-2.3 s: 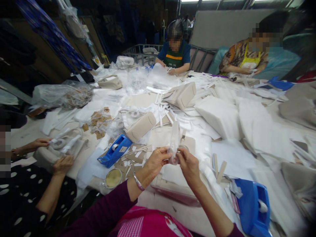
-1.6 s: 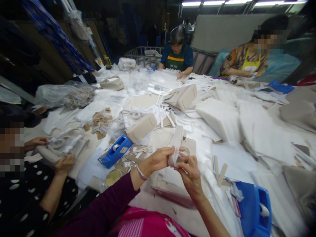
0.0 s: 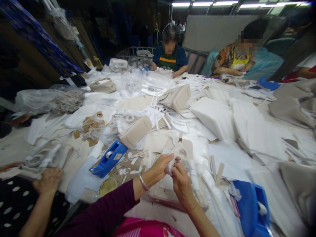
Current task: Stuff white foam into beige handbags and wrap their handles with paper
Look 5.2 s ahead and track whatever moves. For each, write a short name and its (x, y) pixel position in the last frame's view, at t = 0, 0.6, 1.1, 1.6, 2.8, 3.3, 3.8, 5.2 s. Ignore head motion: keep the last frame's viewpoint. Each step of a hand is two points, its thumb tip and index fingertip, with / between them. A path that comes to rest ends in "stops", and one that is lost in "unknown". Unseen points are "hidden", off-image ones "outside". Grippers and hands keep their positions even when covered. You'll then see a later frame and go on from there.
white paper handle wrap: (171, 165) (171, 163) (171, 164) (172, 164) (161, 167) (165, 172) (169, 176) (166, 175)
left hand: (175, 156)/(180, 161) (177, 155)/(178, 161) (177, 154)/(178, 160) (175, 154)/(175, 160) (163, 169)/(160, 163) unknown
right hand: (172, 173)/(171, 174) (171, 171)/(171, 173) (171, 173)/(170, 168) (171, 172)/(170, 170) (169, 166)/(172, 170) (170, 172)/(170, 172) (175, 175)/(173, 172) (168, 167)/(169, 167)

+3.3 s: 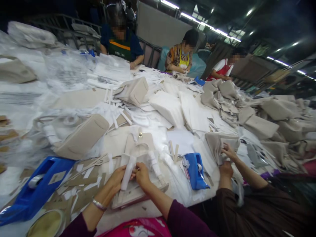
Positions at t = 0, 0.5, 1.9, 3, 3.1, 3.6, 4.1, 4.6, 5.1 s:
white paper handle wrap: (128, 173) (133, 175) (129, 176) (130, 174) (126, 177) (124, 179) (126, 175) (126, 178) (126, 179)
piece of clear tape: hidden hidden hidden hidden (175, 160) (140, 177) (130, 180) (129, 182) (132, 178)

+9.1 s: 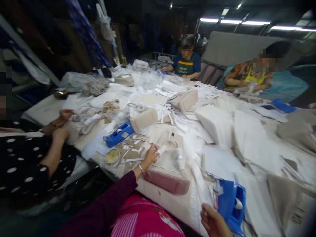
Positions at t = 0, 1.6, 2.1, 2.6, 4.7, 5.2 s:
beige handbag: (168, 169) (168, 169) (168, 169) (168, 169) hidden (174, 161)

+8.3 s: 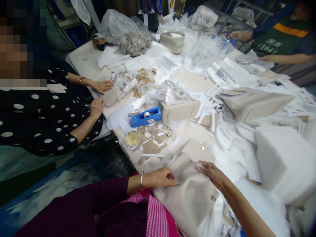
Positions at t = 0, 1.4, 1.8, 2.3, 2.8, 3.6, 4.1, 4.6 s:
beige handbag: (188, 192) (183, 181) (182, 176) (190, 176) (192, 177) (202, 181) (206, 179) (210, 179)
left hand: (179, 185)/(175, 183) (180, 155)/(177, 154) (180, 150)/(178, 151) (183, 150)/(178, 152) (184, 150)/(179, 152) (223, 172)/(219, 167) (229, 161)/(223, 159) (233, 158)/(229, 164)
right hand: (197, 167)/(196, 170) (183, 149)/(184, 152) (188, 145)/(187, 145) (222, 203)/(223, 195) (219, 169)/(221, 173) (230, 187)/(233, 185) (204, 196)/(226, 189) (215, 206)/(216, 183)

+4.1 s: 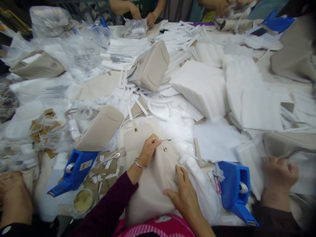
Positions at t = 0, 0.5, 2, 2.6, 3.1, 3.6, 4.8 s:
beige handbag: (154, 179) (154, 179) (148, 179) (155, 191) (154, 190) (152, 192) (152, 183)
left hand: (161, 141)/(156, 145) (159, 139)/(161, 145) (122, 161)/(117, 159) (138, 171)/(136, 172) (136, 183)/(132, 178) (135, 169)/(132, 171) unknown
right hand: (169, 189)/(177, 165) (177, 192)/(167, 169) (163, 160)/(162, 159) (169, 178)/(171, 172) (168, 175)/(169, 169) (165, 174)/(164, 166) (161, 161)/(163, 151)

